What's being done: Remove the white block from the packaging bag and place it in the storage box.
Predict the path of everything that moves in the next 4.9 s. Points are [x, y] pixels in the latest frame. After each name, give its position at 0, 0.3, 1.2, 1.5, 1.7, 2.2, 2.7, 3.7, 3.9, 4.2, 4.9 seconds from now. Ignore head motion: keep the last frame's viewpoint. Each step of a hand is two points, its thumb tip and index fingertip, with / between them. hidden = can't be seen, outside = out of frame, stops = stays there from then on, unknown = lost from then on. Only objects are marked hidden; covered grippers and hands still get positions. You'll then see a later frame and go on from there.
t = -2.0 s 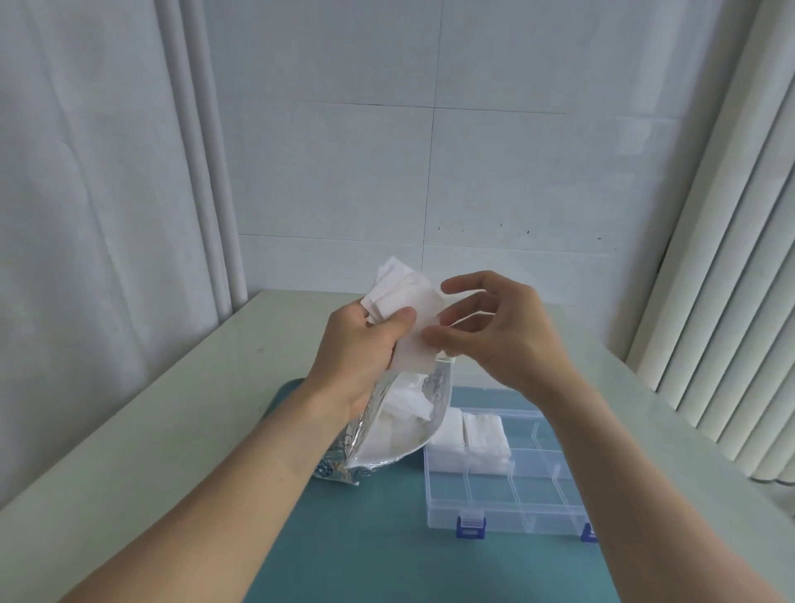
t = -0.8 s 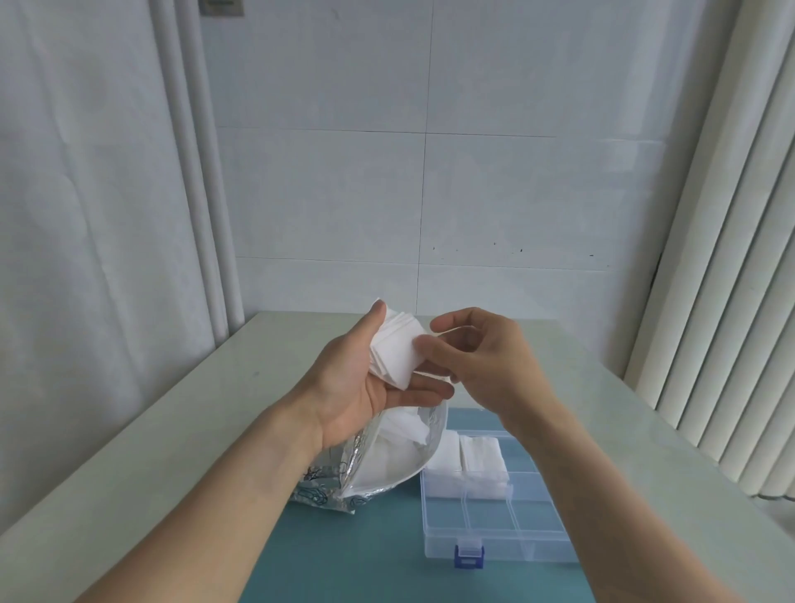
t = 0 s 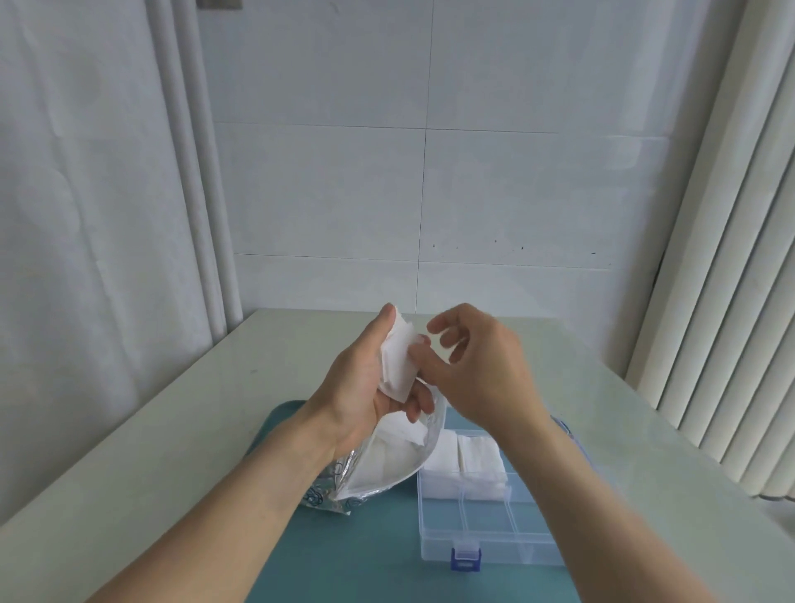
stack of white cotton pads: [399, 357] [392, 368] [408, 398] [404, 390] [401, 400] [414, 357] [426, 329] [424, 343] [433, 336] [438, 327] [452, 326]
left hand: [400, 307]/[440, 356] [393, 330]/[436, 368] [436, 362]/[455, 408] [424, 391]/[430, 412] [421, 400]/[426, 415] [412, 348]/[418, 346] [407, 358]/[412, 340] [411, 355]/[418, 341] [400, 344]/[417, 348] [400, 341]/[415, 357] [408, 361]/[420, 361]
right hand: [418, 344]/[426, 330] [406, 376]/[398, 347] [417, 399]/[411, 333] [430, 366]/[408, 351] [419, 367]/[412, 370] [433, 352]/[438, 341] [451, 328]/[455, 329] [449, 336]/[441, 332] [459, 326]/[454, 321] [460, 327]/[449, 320] [469, 317]/[460, 309]

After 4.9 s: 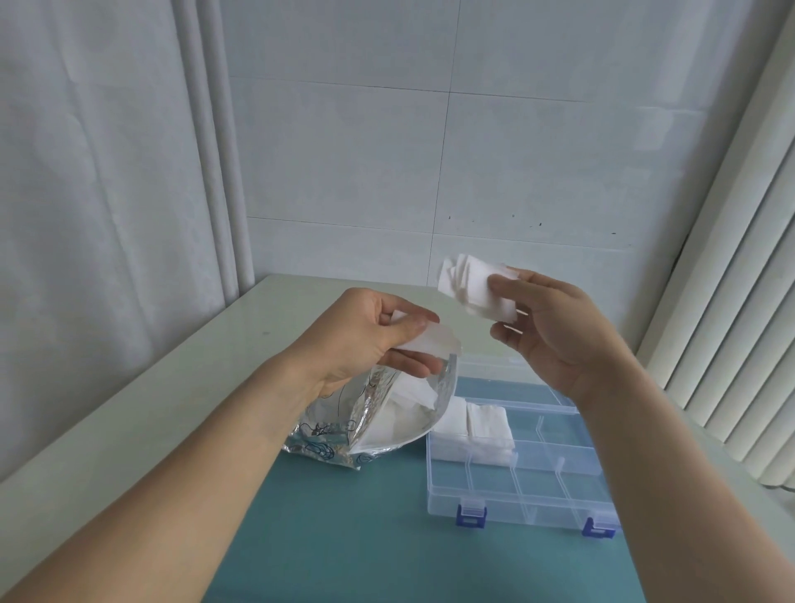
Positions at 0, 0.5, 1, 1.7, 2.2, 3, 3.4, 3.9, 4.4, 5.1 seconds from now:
stack of white cotton pads: [471, 292] [445, 322] [442, 310] [420, 310] [441, 324] [426, 325] [425, 325] [402, 298] [412, 350] [416, 346]
left hand: [425, 325]/[436, 326] [430, 309]/[447, 317] [434, 291]/[432, 290] [432, 310]/[420, 291] [447, 330]/[434, 311] [439, 297]/[433, 307] [410, 293]/[413, 293] [404, 276]/[391, 269] [461, 330]/[475, 336] [453, 284]/[457, 323]
right hand: [488, 284]/[480, 276] [452, 310]/[456, 307] [446, 291]/[443, 283] [432, 268]/[417, 259] [421, 351]/[417, 291] [397, 375]/[411, 354] [407, 361]/[428, 300] [430, 324]/[427, 305] [428, 348]/[427, 295] [402, 392]/[407, 303]

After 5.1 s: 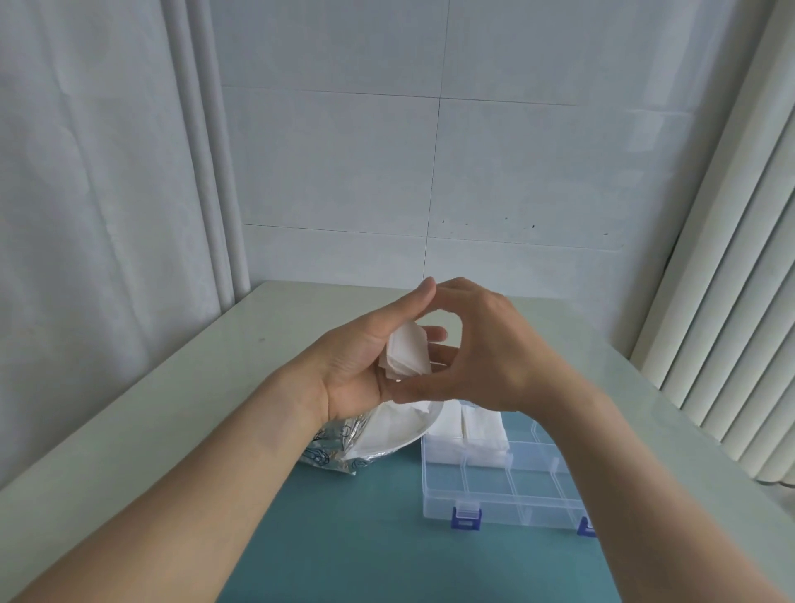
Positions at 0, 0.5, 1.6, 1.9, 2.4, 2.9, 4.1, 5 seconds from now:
stack of white cotton pads: [407, 349] [414, 353] [403, 347] [410, 346] [437, 323] [440, 331] [430, 330] [422, 349]
left hand: [442, 287]/[449, 326] [434, 283]/[457, 328] [445, 327]/[448, 328] [444, 327]/[449, 326] [423, 306]/[461, 315] [418, 306]/[459, 320] [425, 302]/[467, 320] [466, 341]/[467, 338]
right hand: [394, 395]/[398, 307] [395, 398]/[398, 311] [396, 405]/[399, 297] [399, 389]/[396, 309] [427, 361]/[432, 298] [427, 365]/[431, 312] [413, 370]/[418, 297] [399, 397]/[399, 316]

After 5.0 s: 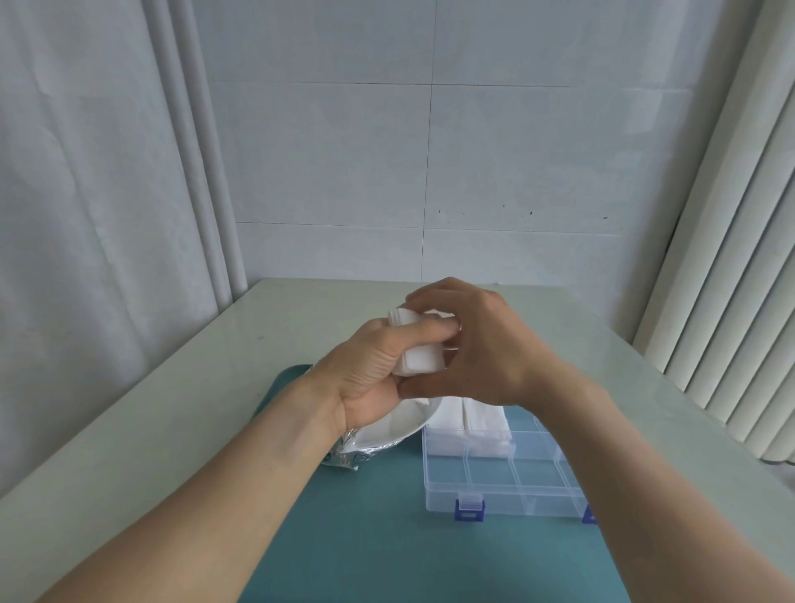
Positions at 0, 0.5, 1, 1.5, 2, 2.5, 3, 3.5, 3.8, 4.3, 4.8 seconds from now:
stack of white cotton pads: [417, 342] [422, 343] [442, 360] [543, 384] [519, 420] [528, 436] [524, 429] stops
silver foil packaging bag: [369, 435] [369, 435] [369, 435] [369, 435] [369, 435] [369, 435] [338, 428] [318, 414] [321, 409] [348, 392] [351, 394]
left hand: [463, 332]/[464, 329] [467, 338]/[471, 333] [488, 400]/[492, 388] [484, 391]/[479, 397] [498, 445]/[487, 423] [497, 400]/[491, 403] [375, 340]/[375, 355] [348, 328]/[354, 346] [347, 320]/[350, 339] [387, 326]/[378, 337] [377, 343]/[362, 349]
right hand: [397, 391]/[395, 308] [405, 391]/[405, 307] [457, 365]/[452, 365] [540, 384]/[540, 388] [525, 406]/[540, 403] [529, 418]/[541, 413] [428, 370]/[431, 358] [383, 382]/[361, 362] [371, 401]/[343, 381] [407, 355]/[383, 359] [400, 327]/[409, 333]

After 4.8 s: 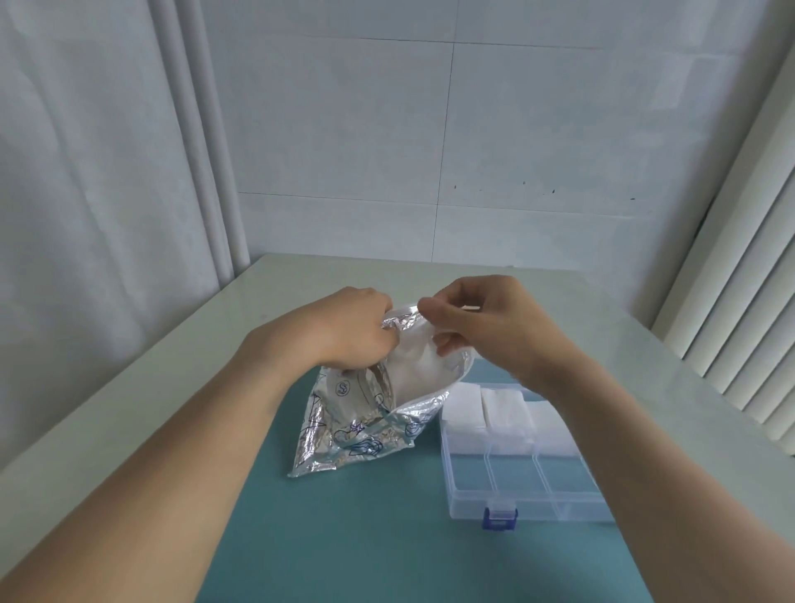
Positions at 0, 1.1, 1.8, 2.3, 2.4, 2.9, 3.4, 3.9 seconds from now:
stack of white cotton pads: hidden [408, 379] [425, 348] [454, 307] [451, 307] [453, 298] [450, 293] [441, 302]
silver foil packaging bag: [375, 395] [364, 404] [358, 405] [379, 415] stops
left hand: [392, 328]/[376, 335] [396, 343]/[390, 346] [366, 363]/[424, 310] [452, 320]/[448, 271] [445, 322]/[452, 292] [438, 305]/[465, 300] [439, 278]/[461, 281] [424, 278]/[435, 296]
right hand: [421, 313]/[429, 319] [391, 407]/[404, 371] [440, 345]/[434, 327] [449, 314]/[455, 283] [444, 306]/[455, 284] [458, 266]/[447, 289] [449, 261]/[454, 284] [447, 301]/[462, 299]

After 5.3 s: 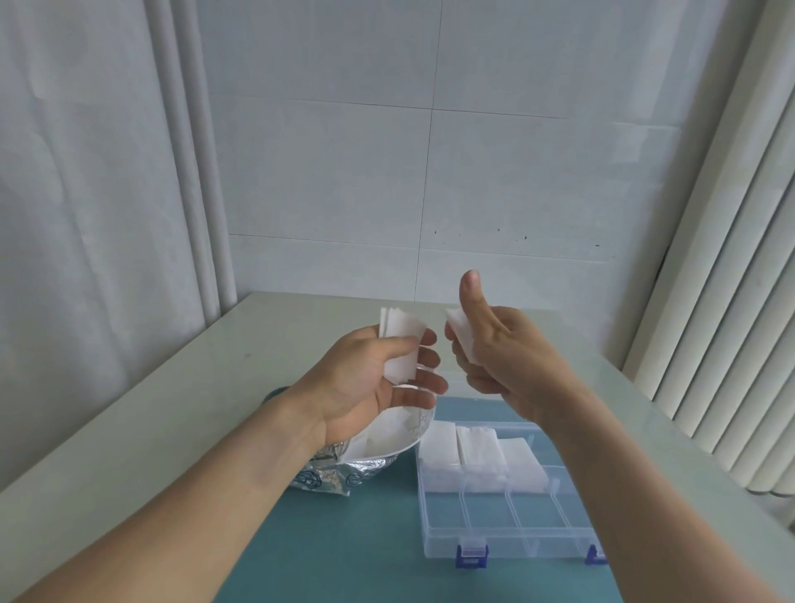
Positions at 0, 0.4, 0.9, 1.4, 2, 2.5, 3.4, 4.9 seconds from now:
stack of white cotton pads: [405, 343] [410, 345] [412, 346] [426, 364] [422, 358] [413, 352] [412, 368] [482, 368]
left hand: [420, 340]/[437, 346] [438, 350]/[437, 362] [418, 356]/[415, 363] [429, 374]/[418, 382] [422, 315]/[467, 351] [428, 320]/[464, 371] [452, 379]/[450, 362] [470, 433]/[463, 417]
right hand: [463, 266]/[458, 349] [436, 313]/[439, 336] [471, 358]/[460, 358] [431, 399]/[437, 336] [434, 355]/[446, 342] [412, 333]/[430, 320] [386, 429]/[384, 322] [483, 379]/[480, 369]

